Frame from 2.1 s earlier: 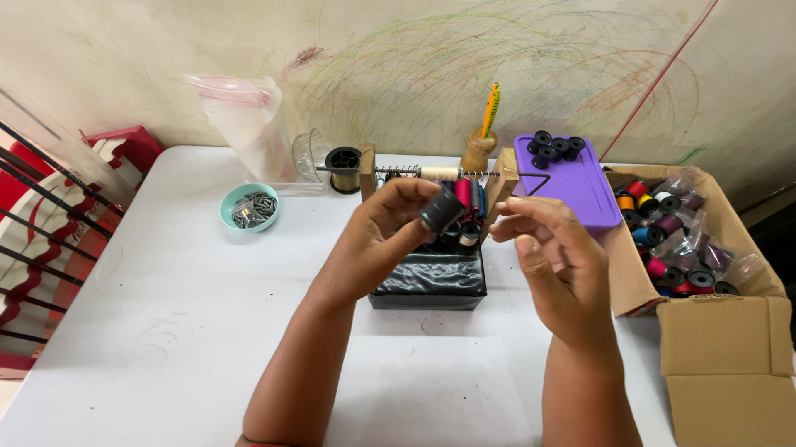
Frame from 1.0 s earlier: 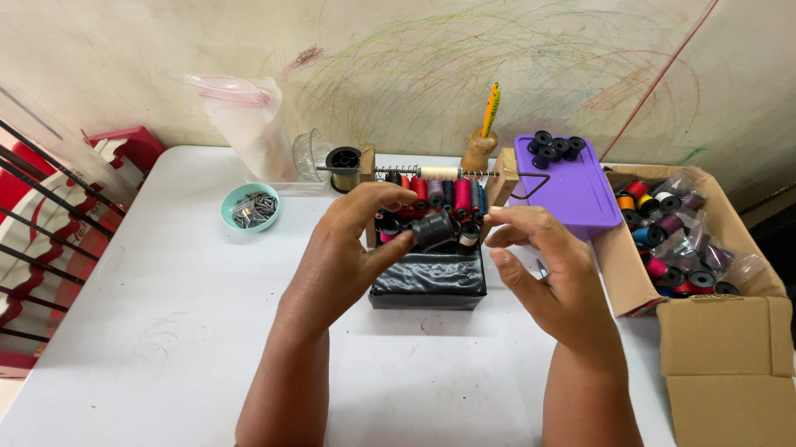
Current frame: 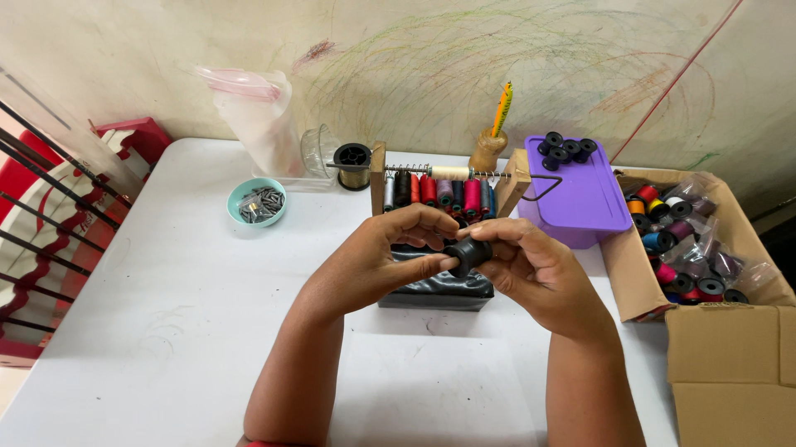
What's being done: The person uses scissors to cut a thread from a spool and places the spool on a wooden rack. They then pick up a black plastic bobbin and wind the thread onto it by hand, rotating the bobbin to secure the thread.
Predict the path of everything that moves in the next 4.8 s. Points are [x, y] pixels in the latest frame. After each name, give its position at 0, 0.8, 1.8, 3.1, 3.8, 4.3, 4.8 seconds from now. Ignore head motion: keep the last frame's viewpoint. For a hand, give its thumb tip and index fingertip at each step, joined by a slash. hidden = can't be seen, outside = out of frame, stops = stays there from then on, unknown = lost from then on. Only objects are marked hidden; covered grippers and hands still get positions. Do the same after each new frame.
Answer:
black plastic bobbin: [468, 255] [468, 270] [439, 254] [391, 274] [400, 272] [446, 243] [458, 237]
left hand: [454, 266]/[458, 228] [460, 276]/[471, 247] [418, 256]/[440, 246] [379, 271]/[390, 282] [380, 274]/[406, 268] [426, 244]/[435, 215] [433, 244]/[442, 227]
right hand: [489, 267]/[478, 235] [481, 288]/[472, 260] [453, 275]/[440, 244] [412, 300]/[396, 260] [492, 323]/[497, 260] [469, 269]/[470, 216] [460, 258]/[449, 226]

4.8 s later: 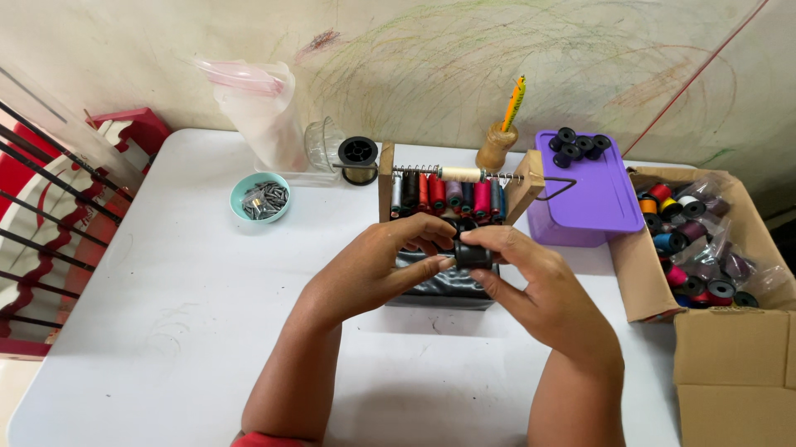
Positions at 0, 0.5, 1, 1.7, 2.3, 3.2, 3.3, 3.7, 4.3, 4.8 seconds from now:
black plastic bobbin: [473, 255] [576, 236] [581, 225] [573, 224] [573, 225] [483, 248] [482, 250] [482, 258] [484, 258] [478, 254]
left hand: [448, 263]/[456, 243] [412, 234]/[413, 233] [452, 237]/[458, 212] [459, 240]/[461, 207] [461, 247]/[461, 218] [485, 268]/[484, 220] [485, 267]/[483, 222] [487, 274]/[485, 234] [482, 270]/[485, 244] [474, 258]/[477, 246]
right hand: [474, 276]/[463, 242] [563, 257]/[577, 222] [572, 243]/[597, 212] [570, 242]/[581, 214] [567, 242]/[579, 215] [494, 270]/[494, 228] [491, 271]/[492, 228] [492, 277]/[494, 237] [489, 281]/[492, 244] [483, 274]/[489, 237]

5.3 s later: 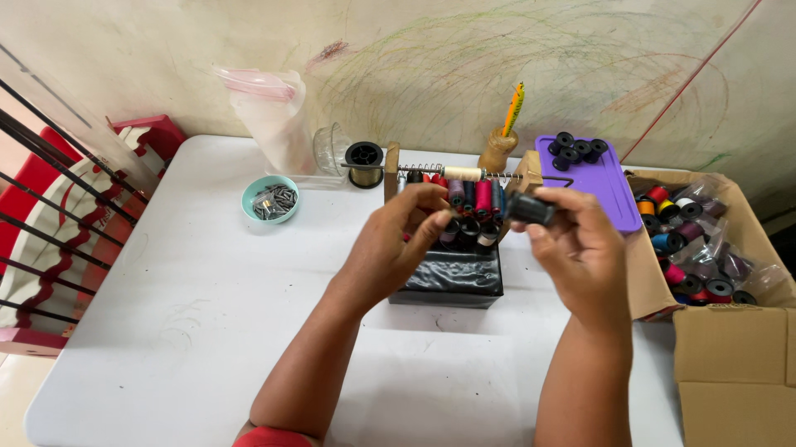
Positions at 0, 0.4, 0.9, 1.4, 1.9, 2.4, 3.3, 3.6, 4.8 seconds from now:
black plastic bobbin: [531, 210] [566, 200] [522, 206] [470, 232] [467, 236] [467, 238] [457, 238] [455, 239] [478, 241]
strand of cream thread: hidden hidden hidden [468, 234] [463, 228] [460, 225] [455, 219] [456, 218] hidden
left hand: [449, 217]/[449, 196] [449, 217]/[460, 197] [447, 215]/[467, 199] [444, 225]/[467, 210] [449, 225]/[472, 207] [449, 224]/[470, 206] [444, 219]/[463, 205] [445, 213]/[463, 203] [454, 233]/[467, 218]
right hand: [529, 229]/[536, 196] [567, 219]/[583, 188] [527, 219]/[534, 187] [480, 245]/[475, 217] [476, 250]/[474, 220] [468, 250]/[459, 226] [458, 251]/[454, 226] [452, 253]/[454, 229] [474, 255]/[482, 227]

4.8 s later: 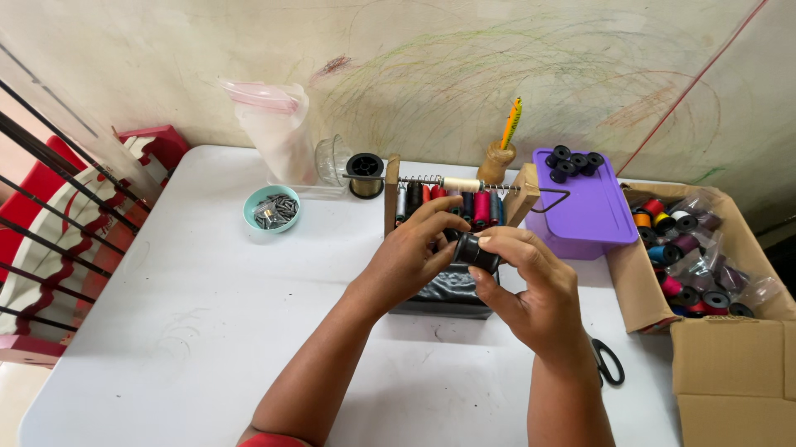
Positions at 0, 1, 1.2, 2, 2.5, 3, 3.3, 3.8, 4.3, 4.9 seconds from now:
black plastic bobbin: [476, 252] [529, 202] [501, 206] [451, 239] [432, 257] [427, 266] [423, 273] [419, 277] [443, 265] [526, 223]
strand of cream thread: hidden [459, 240] [458, 239] [441, 219] [428, 225] [425, 234] [422, 237] [419, 240] [441, 233] [483, 236]
left hand: [452, 243]/[466, 229] [476, 284]/[485, 268] [478, 284]/[488, 273] [437, 234]/[441, 230] [423, 218]/[428, 217] [424, 231]/[430, 235] [422, 238]/[427, 245] [420, 243]/[424, 249] [439, 239]/[444, 247] [465, 262]/[474, 242]
right hand: [473, 266]/[481, 238] [527, 215]/[539, 195] [503, 218]/[512, 198] [448, 250]/[447, 227] [434, 266]/[432, 240] [431, 278]/[427, 256] [429, 286]/[423, 261] [425, 288]/[416, 265] [445, 282]/[444, 254] [523, 238]/[535, 216]

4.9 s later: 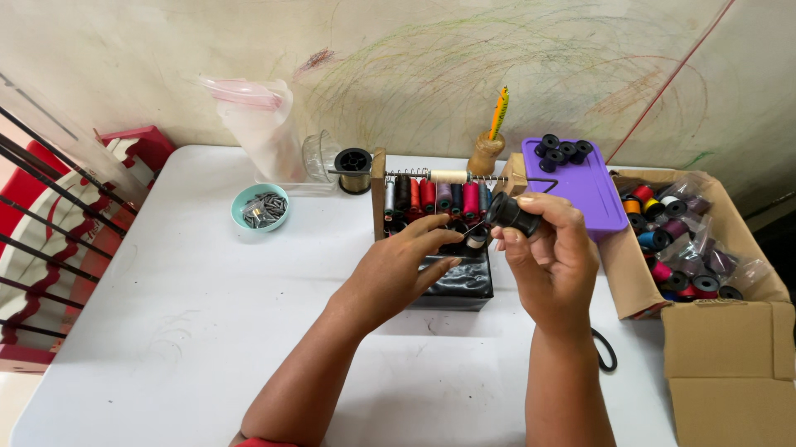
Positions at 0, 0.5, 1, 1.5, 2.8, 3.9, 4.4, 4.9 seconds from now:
black plastic bobbin: [512, 215] [504, 197] [482, 198] [477, 203] [415, 259] [420, 259] [421, 259] [442, 247]
strand of cream thread: [470, 230] [446, 243] [443, 246] [441, 243] [415, 228] [414, 230] [415, 229] [429, 221]
left hand: [454, 256]/[462, 235] [462, 288]/[466, 270] [460, 293]/[443, 302] [455, 288]/[439, 296] [414, 213]/[417, 214] [405, 215]/[412, 219] [410, 216]/[416, 219] [431, 230]/[437, 234]
right hand: [510, 231]/[521, 208] [509, 206]/[512, 188] [490, 200]/[486, 187] [483, 202]/[478, 194] [417, 272]/[412, 246] [429, 276]/[427, 239] [425, 274]/[420, 244] [445, 264]/[447, 235]

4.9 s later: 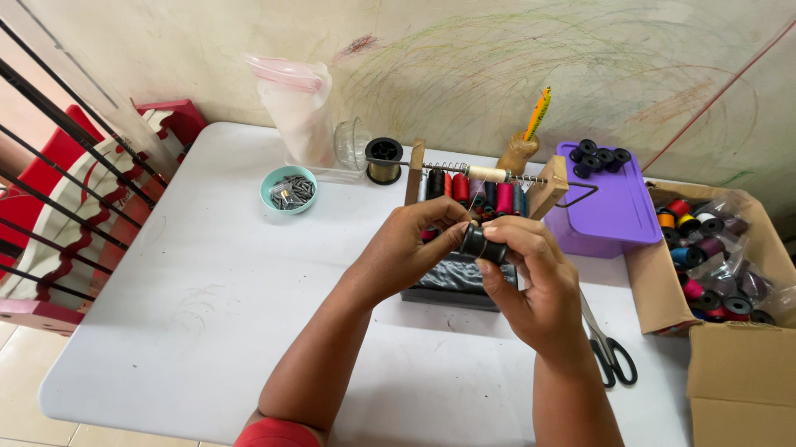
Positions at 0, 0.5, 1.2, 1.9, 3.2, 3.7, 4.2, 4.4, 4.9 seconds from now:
black plastic bobbin: [483, 245] [545, 210] [523, 205] [494, 226] [480, 237] [480, 234] [477, 240] [472, 245] [470, 256]
strand of cream thread: [470, 217] [511, 236] [501, 237] [482, 221] [477, 227] [476, 227] [474, 229] stops
left hand: [471, 226]/[476, 231] [503, 252]/[504, 251] [495, 255]/[502, 247] [477, 232]/[483, 228] [474, 222]/[474, 220] [472, 227]/[471, 225] stops
right hand: [484, 262]/[489, 233] [550, 219]/[549, 196] [529, 230]/[529, 200] [499, 244]/[494, 214] [485, 251]/[476, 220] [487, 250]/[477, 220] [483, 253]/[471, 223] [482, 257]/[470, 226] [482, 267]/[469, 237]

